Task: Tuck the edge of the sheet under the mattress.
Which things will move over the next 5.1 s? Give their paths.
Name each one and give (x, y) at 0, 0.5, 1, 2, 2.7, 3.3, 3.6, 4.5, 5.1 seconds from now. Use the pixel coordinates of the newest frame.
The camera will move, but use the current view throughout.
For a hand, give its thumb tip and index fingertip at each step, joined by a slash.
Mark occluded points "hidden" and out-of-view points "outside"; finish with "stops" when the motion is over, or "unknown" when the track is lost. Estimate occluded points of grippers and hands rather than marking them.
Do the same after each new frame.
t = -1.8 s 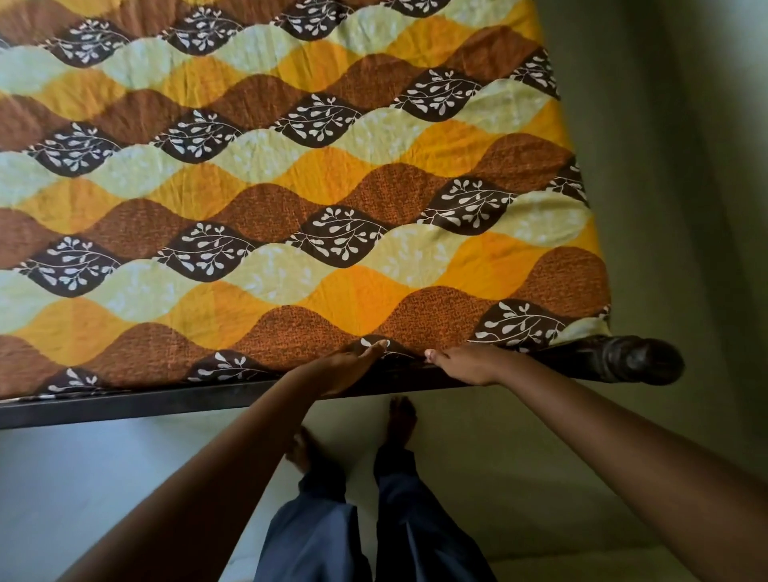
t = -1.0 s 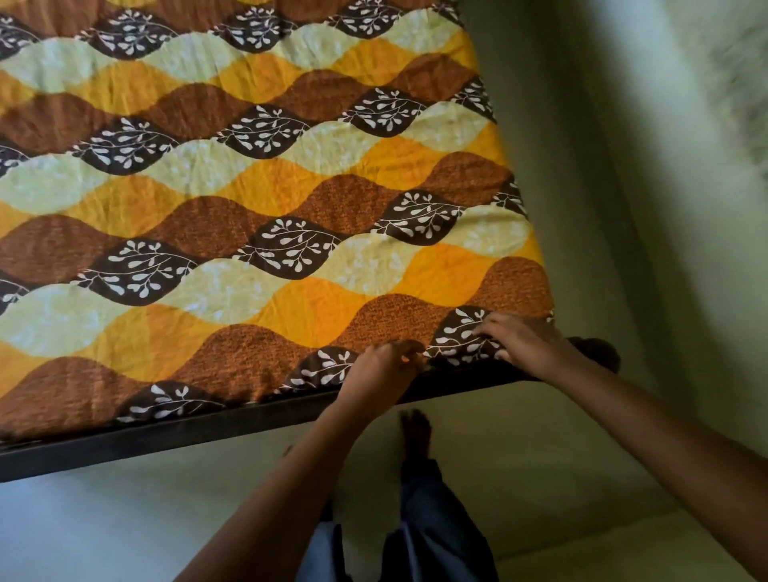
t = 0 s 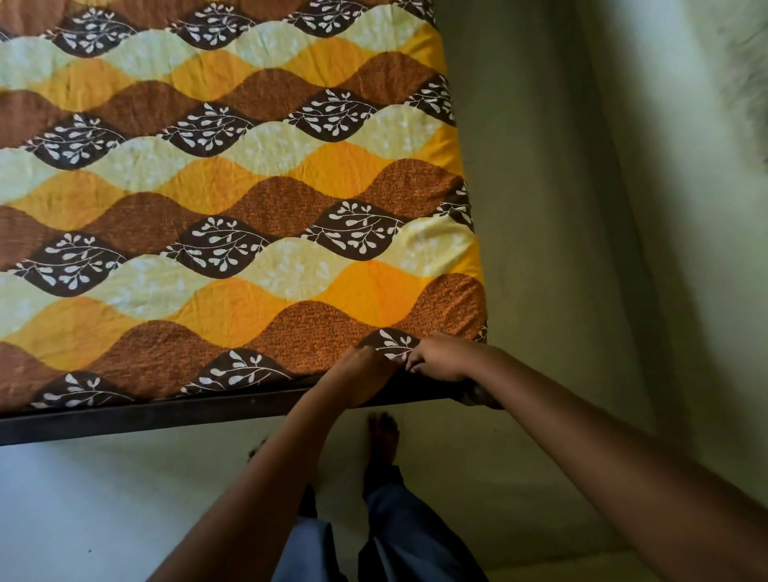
orange and brown patterned bed sheet: (234, 198) (284, 181) (302, 173) (323, 198) (290, 212) (228, 160) (151, 73) stops
left hand: (395, 356)/(387, 367) (392, 257)/(379, 222) (392, 267)/(378, 232) (459, 354)/(449, 352) (421, 365)/(422, 322) (420, 350)/(422, 348) (423, 312)/(405, 288) (654, 56)/(600, 68) (483, 144)/(436, 153)
right hand: (415, 365)/(408, 367) (385, 217)/(394, 188) (438, 234)/(468, 234) (473, 351)/(467, 347) (456, 345)/(470, 349) (470, 333)/(455, 333) (490, 297)/(468, 290) (733, 51)/(683, 68) (574, 70)/(532, 90)

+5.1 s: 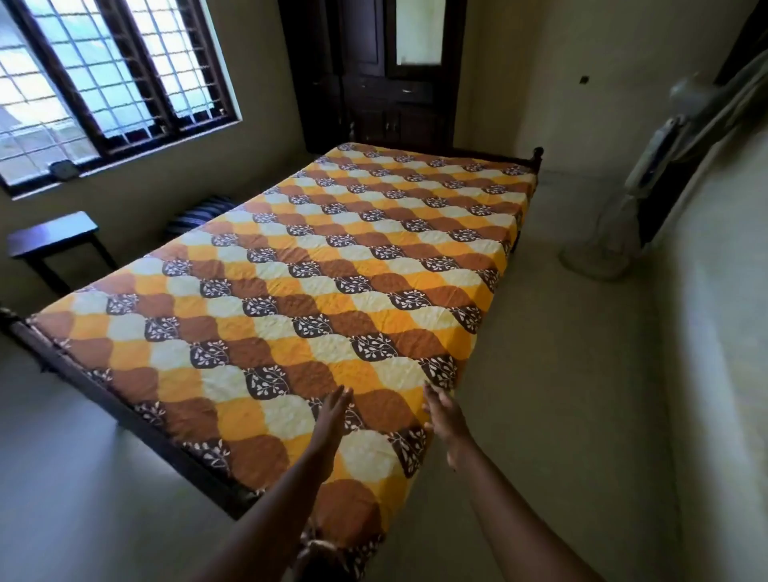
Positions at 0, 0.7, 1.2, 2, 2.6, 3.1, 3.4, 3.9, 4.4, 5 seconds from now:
orange and brown patterned bed sheet: (318, 282) (318, 282) (318, 282) (318, 282) (318, 282) (61, 212) (66, 231) (70, 238) (45, 228) (38, 238)
left hand: (349, 392)/(346, 387) outside outside outside (12, 252)/(27, 255) (72, 302)/(60, 307) (67, 317)/(57, 311) (69, 313)/(55, 316) (60, 313)/(52, 315) (39, 311)/(42, 318)
right hand: (424, 384)/(422, 385) (13, 473)/(38, 465) outside outside (59, 279)/(66, 282) (53, 300)/(72, 294) (60, 298)/(70, 297) (75, 307)/(80, 311) (57, 303)/(60, 307) (40, 334)/(51, 325)

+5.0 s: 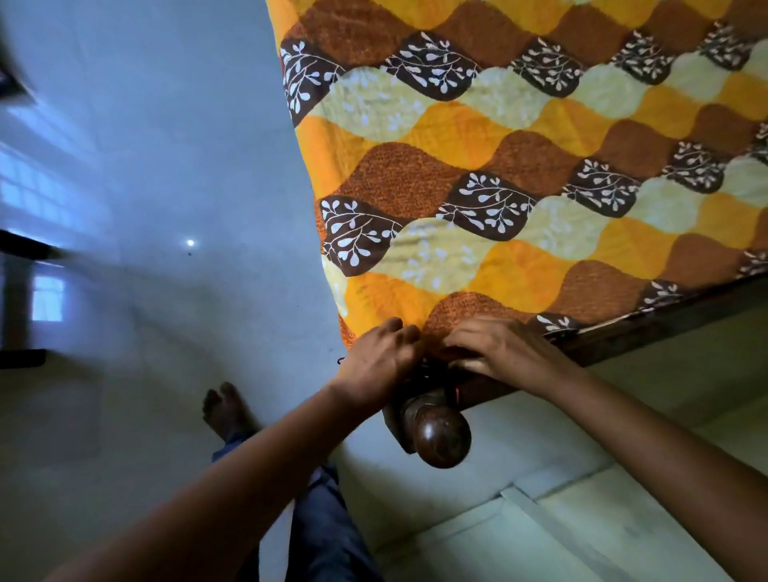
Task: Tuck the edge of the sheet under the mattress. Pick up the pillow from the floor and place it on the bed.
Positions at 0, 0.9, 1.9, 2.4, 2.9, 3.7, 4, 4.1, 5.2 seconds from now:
orange and brown patterned bed sheet: (516, 162) (511, 150) (513, 150) outside stops
left hand: (416, 359)/(408, 363) (473, 329)/(476, 293) (479, 346)/(478, 293) (404, 333)/(410, 297) (405, 326)/(397, 300) outside outside outside outside
right hand: (462, 373)/(447, 350) (526, 342)/(514, 334) (543, 339)/(529, 343) (493, 323)/(480, 310) (500, 339)/(485, 330) outside outside outside outside

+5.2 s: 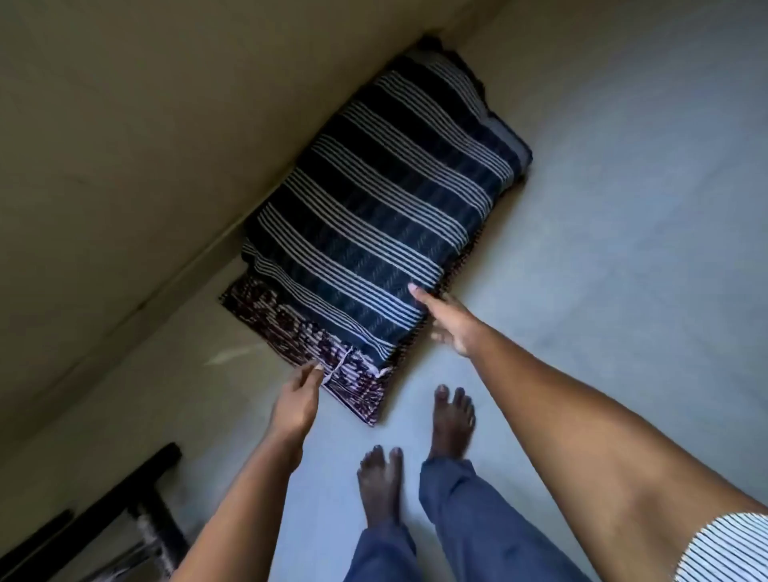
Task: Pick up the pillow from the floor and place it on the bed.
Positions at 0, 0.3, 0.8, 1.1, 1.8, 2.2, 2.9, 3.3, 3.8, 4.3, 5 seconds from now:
navy pillow with white stripes: (384, 204) (392, 193) (580, 337) outside hidden hidden hidden hidden hidden hidden hidden
left hand: (315, 364)/(317, 360) (347, 294)/(356, 287) (634, 188)/(546, 159) unknown
right hand: (406, 283)/(429, 298) (404, 234)/(415, 254) (605, 333)/(642, 311) unknown

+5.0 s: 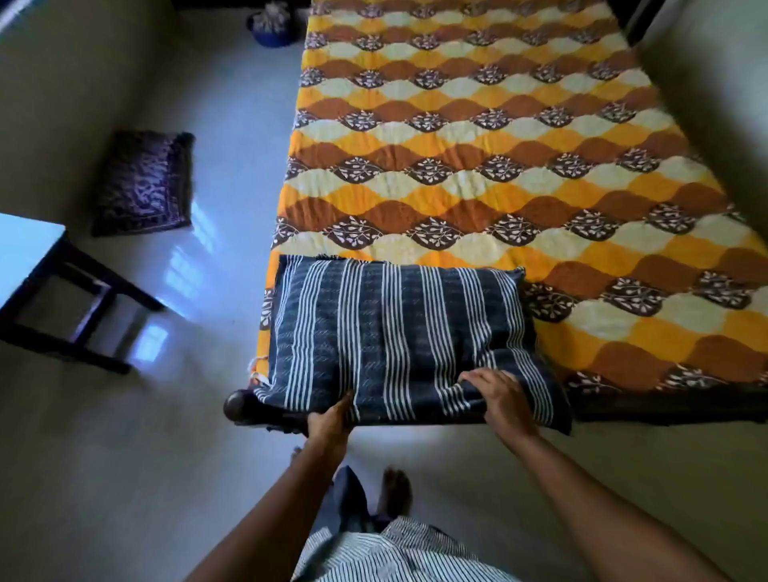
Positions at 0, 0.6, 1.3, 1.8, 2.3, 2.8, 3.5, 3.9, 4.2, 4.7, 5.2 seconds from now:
navy pillow with white stripes: (402, 342) (404, 354) (396, 355) (376, 347) (375, 330) (319, 267) stops
left hand: (357, 392)/(345, 402) (345, 435)/(340, 447) (301, 320)/(304, 319) (339, 273)/(340, 271) (328, 265)/(327, 264) (329, 301)/(320, 282) (72, 392)/(77, 386) outside (31, 275)/(45, 280) (74, 126)/(86, 135) (63, 90)/(72, 97)
right hand: (498, 405)/(464, 376) (465, 435)/(449, 399) (367, 302)/(358, 297) (351, 272)/(355, 275) (346, 271)/(350, 271) (373, 290)/(397, 282) (157, 339)/(153, 340) (71, 302)/(79, 306) (161, 229)/(157, 234) (206, 129)/(205, 135) (136, 37)/(136, 41)

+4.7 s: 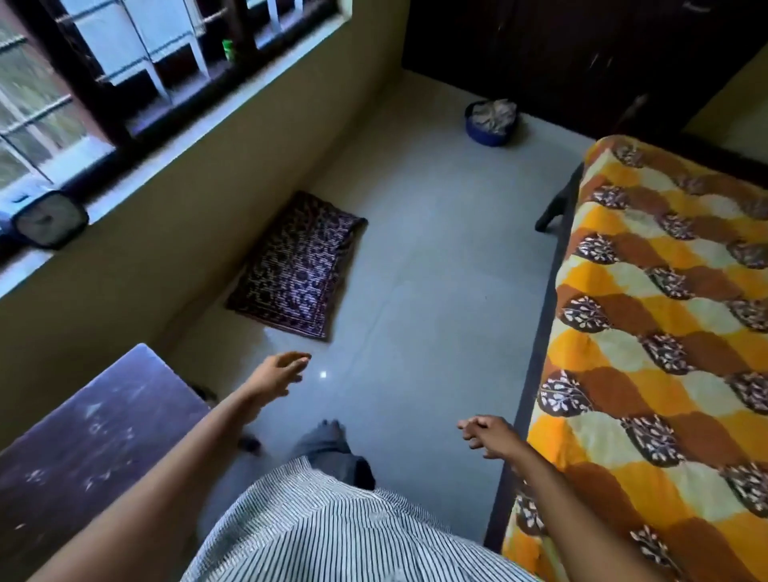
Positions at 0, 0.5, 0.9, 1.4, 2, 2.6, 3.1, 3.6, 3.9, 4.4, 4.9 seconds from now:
maroon floral pillow: (296, 264) (296, 264) (296, 264) (296, 264) (340, 241) (383, 204) (381, 283) (318, 539) outside hidden hidden
left hand: (304, 361)/(308, 361) (298, 241)/(303, 250) (311, 232)/(315, 237) (322, 286)/(320, 289) (330, 258)/(331, 261) (389, 214)/(378, 227) (453, 268)/(417, 340) outside outside unknown
right hand: (465, 418)/(458, 425) (411, 210)/(409, 215) (360, 185)/(364, 192) (322, 257)/(337, 273) (338, 229)/(350, 226) (384, 187)/(380, 193) (377, 262)/(373, 279) (243, 570)/outside unknown

